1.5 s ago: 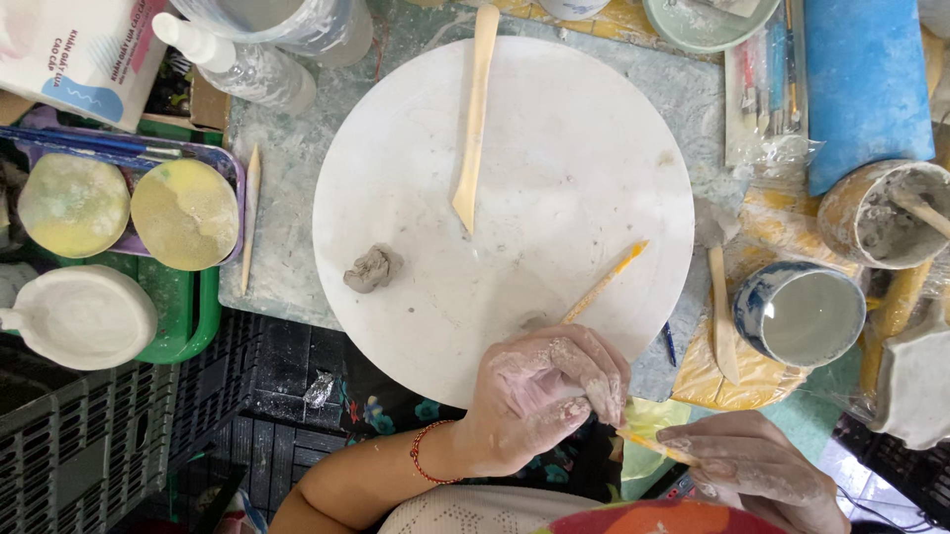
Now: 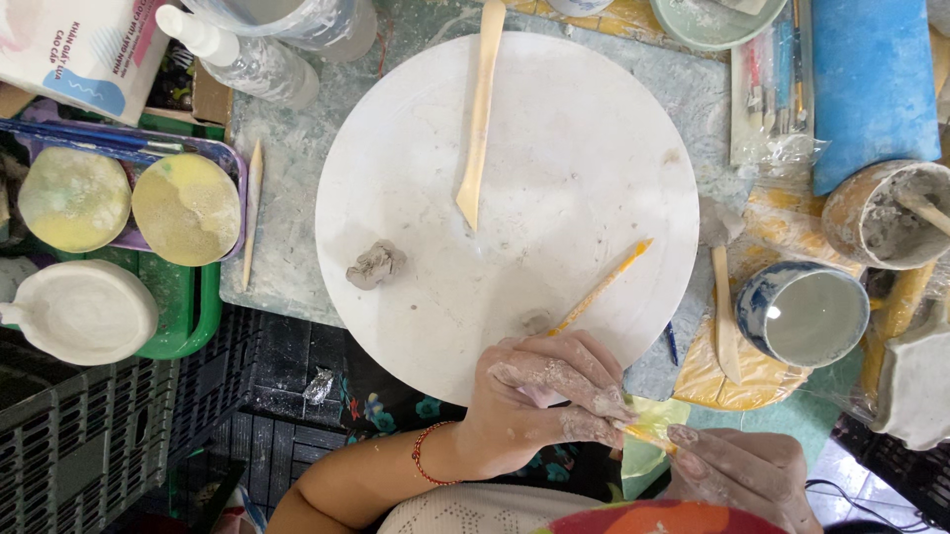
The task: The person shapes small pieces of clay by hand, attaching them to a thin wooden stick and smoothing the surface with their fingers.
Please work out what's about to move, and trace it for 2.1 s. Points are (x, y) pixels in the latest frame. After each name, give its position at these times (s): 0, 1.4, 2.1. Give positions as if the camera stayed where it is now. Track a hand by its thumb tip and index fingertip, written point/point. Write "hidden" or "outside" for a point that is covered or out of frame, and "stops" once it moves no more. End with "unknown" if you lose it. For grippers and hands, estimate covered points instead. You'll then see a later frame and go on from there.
thin yellow wooden stick: (650, 438) (663, 470) (702, 443)
left hand: (607, 434)/(607, 414) (612, 470)/(624, 435) (597, 467)/(603, 433)
right hand: (686, 465)/(684, 443) (690, 484)/(688, 446) (716, 466)/(724, 445)

